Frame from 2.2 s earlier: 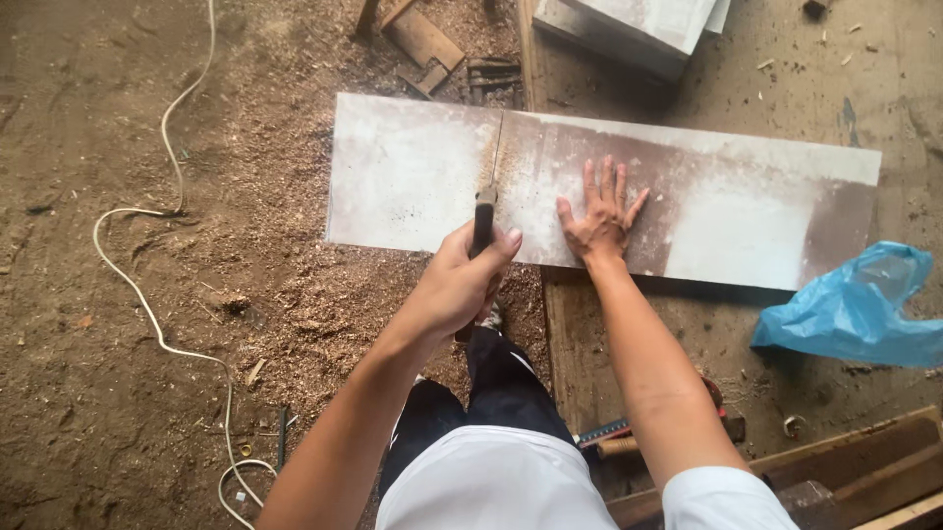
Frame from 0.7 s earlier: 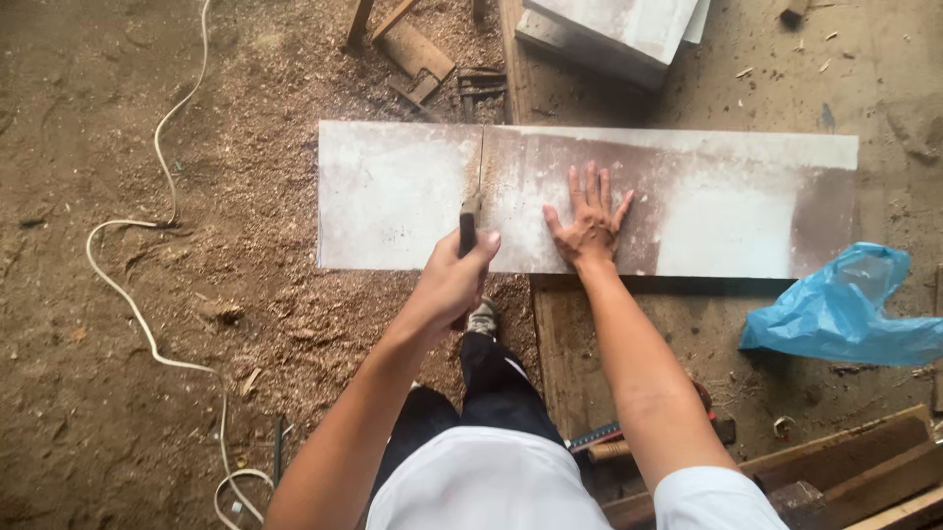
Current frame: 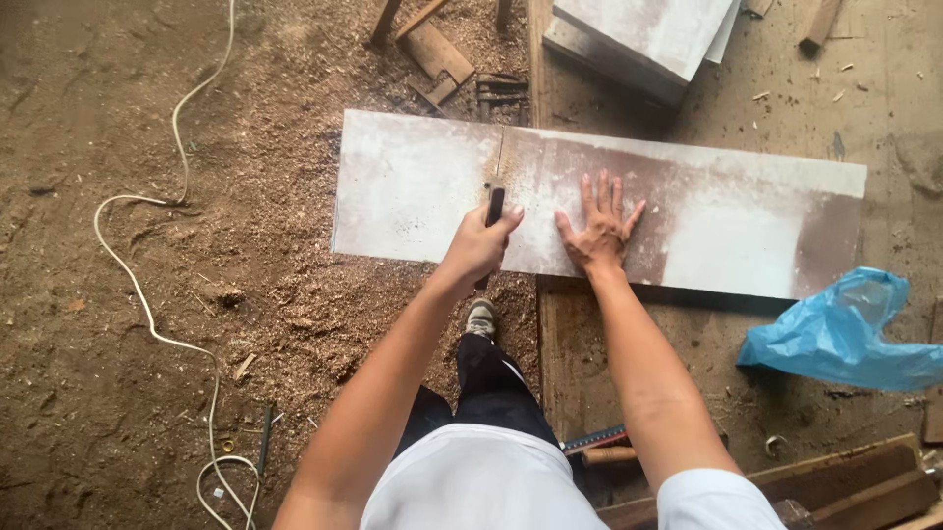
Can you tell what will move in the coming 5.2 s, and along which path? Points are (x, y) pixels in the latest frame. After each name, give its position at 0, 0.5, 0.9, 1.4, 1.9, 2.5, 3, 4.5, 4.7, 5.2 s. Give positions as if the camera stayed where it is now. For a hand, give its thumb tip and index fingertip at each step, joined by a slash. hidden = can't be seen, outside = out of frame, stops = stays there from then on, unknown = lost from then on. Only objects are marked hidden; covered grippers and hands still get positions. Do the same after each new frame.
hand saw with dark handle: (494, 200) (479, 193) (498, 206) (507, 214) (510, 224) (512, 192) (512, 232) (516, 235) (511, 192) (518, 253)
left hand: (517, 206)/(507, 226) (477, 214)/(477, 216) (453, 251)/(454, 232) (395, 209)/(361, 187) (393, 204)/(383, 205) (389, 210)/(380, 212) (389, 200)/(380, 202) (400, 202)/(385, 200) stops
right hand: (553, 211)/(585, 171) (504, 220)/(498, 212) (474, 218)/(483, 221) (492, 230)/(494, 226) (499, 239)/(494, 244) (501, 202)/(493, 221) (503, 258)/(496, 288) (505, 252)/(498, 287) (501, 186)/(496, 219) (507, 270)/(498, 304)

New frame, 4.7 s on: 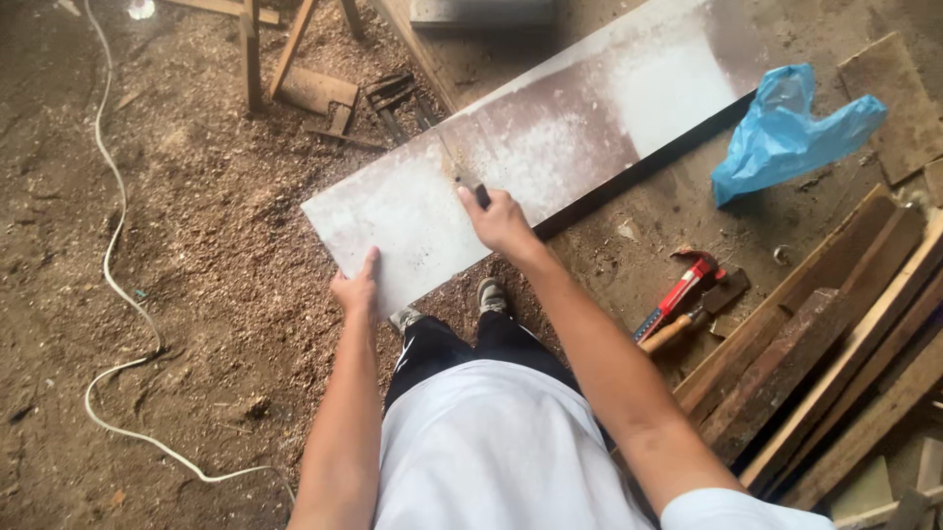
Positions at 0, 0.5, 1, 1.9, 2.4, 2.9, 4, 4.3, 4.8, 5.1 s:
hand saw with dark handle: (474, 191) (516, 241) (506, 225) (516, 250) (486, 196) (530, 248) (495, 208) (497, 198) (511, 198) (520, 206)
left hand: (378, 252)/(360, 259) (378, 254)/(360, 260) (378, 254)/(361, 261) (382, 250)/(364, 257) (382, 249)/(367, 255) (384, 252)/(367, 260) (372, 257)/(309, 254) (393, 198)/(354, 172) (434, 201)/(400, 203) (427, 203)/(395, 208)
right hand: (464, 191)/(476, 221) (517, 260)/(524, 291) (503, 237)/(508, 265) (523, 274)/(538, 305) (478, 201)/(474, 186) (537, 275)/(554, 304) (495, 226)/(497, 230) (500, 218)/(507, 226) (499, 219)/(517, 213) (528, 226)/(542, 236)

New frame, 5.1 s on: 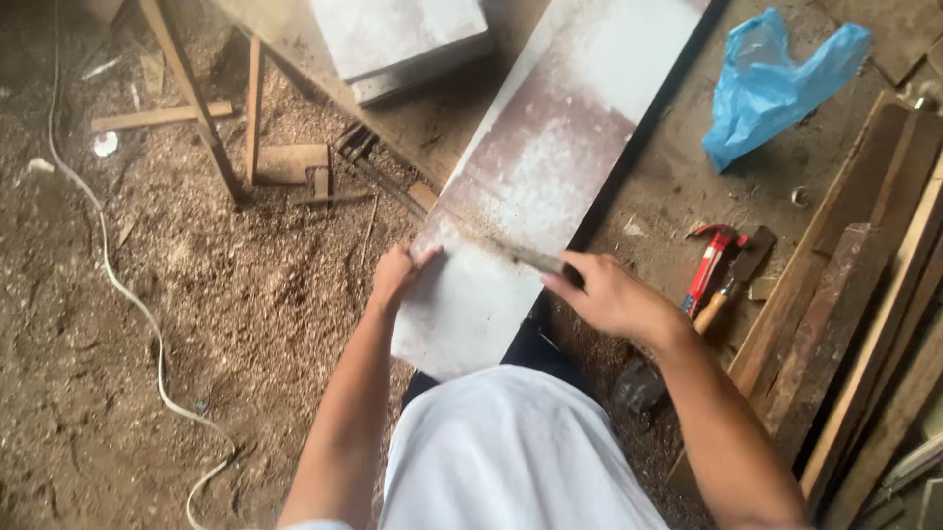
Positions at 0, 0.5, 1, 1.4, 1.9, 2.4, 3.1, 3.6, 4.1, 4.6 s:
hand saw with dark handle: (530, 258) (493, 245) (549, 282) (510, 254) (511, 246) (542, 275) (536, 272) (560, 281) (501, 249) (514, 270)
right hand: (545, 279)/(561, 276) (494, 254)/(507, 262) (571, 319)/(578, 316) (509, 267)/(527, 270) (511, 257)/(524, 261) (552, 296)/(568, 302) (551, 300)/(550, 302) (574, 314)/(588, 323) (497, 256)/(508, 257) (513, 291)/(526, 286)

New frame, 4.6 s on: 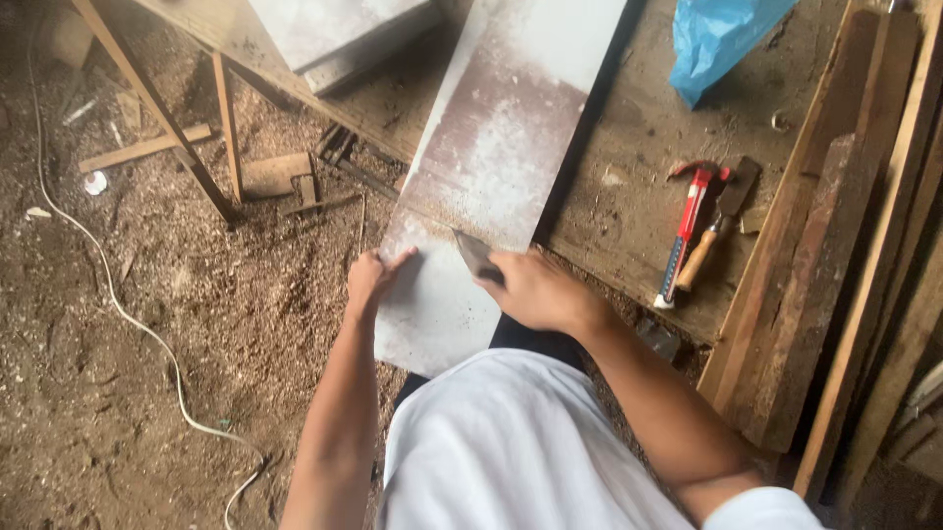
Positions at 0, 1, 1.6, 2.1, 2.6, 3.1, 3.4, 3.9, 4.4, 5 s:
hand saw with dark handle: (476, 256) (482, 242) (458, 237) (459, 239) (481, 248) (483, 253) (481, 251) stops
left hand: (414, 253)/(386, 274) (416, 250)/(389, 263) (414, 250)/(387, 271) (415, 250)/(387, 269) (420, 253)/(390, 275) (421, 252)/(390, 270) (421, 252)/(389, 271) (420, 250)/(386, 255) (442, 235)/(391, 215) (423, 229)/(398, 243)
right hand: (476, 278)/(492, 270) (478, 258)/(492, 247) (451, 248)/(467, 242) (457, 247)/(472, 242) (483, 264)/(502, 257) (495, 273)/(500, 231) (490, 267)/(495, 257) (488, 265)/(498, 254) (485, 262)/(494, 253) (484, 257)/(497, 245)

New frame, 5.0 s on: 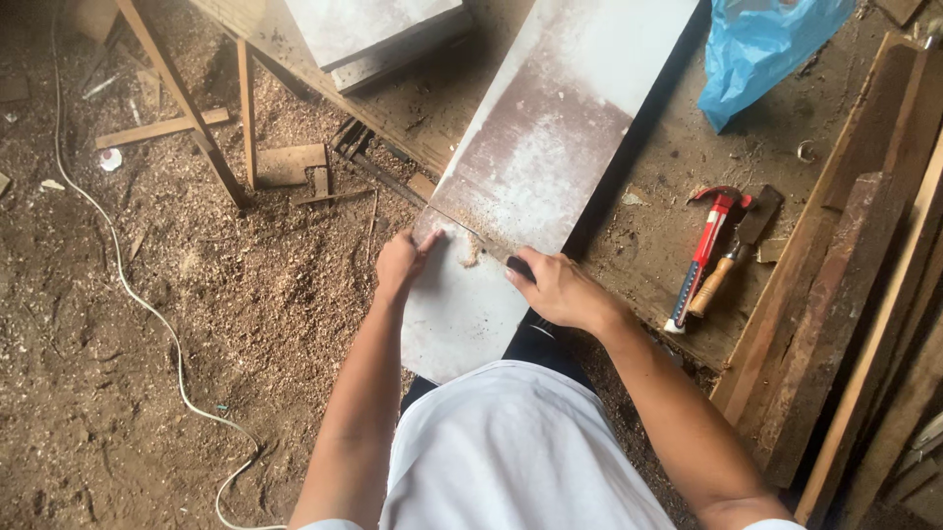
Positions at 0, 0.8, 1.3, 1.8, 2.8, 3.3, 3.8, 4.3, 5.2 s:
hand saw with dark handle: (504, 258) (547, 279) (503, 254) (493, 255) (513, 272) (491, 242) (542, 278) (565, 285) (546, 272)
right hand: (507, 270)/(518, 257) (560, 310)/(569, 296) (504, 269)/(512, 248) (492, 268)/(507, 264) (526, 303)/(533, 309) (481, 255)/(495, 251) (562, 314)/(566, 318) (584, 328)/(590, 319) (553, 293)/(568, 298)

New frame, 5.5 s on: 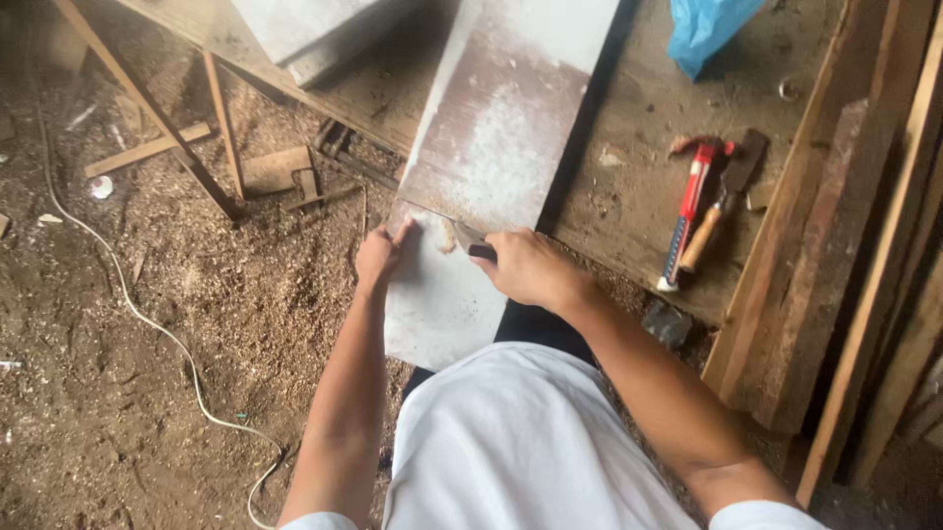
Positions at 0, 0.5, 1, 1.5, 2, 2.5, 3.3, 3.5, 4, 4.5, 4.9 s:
hand saw with dark handle: (473, 243) (491, 258) (455, 242) (506, 264) (515, 267) (475, 248) (468, 258) (476, 265) (446, 235) (453, 235) (404, 218)
right hand: (478, 267)/(490, 262) (503, 282)/(520, 277) (453, 259)/(469, 255) (512, 281)/(529, 276) (537, 299)/(549, 300) (484, 270)/(501, 274) (477, 274)/(492, 269) (486, 287)/(501, 282) (444, 248)/(459, 253) (455, 248)/(471, 259) (404, 236)/(426, 243)

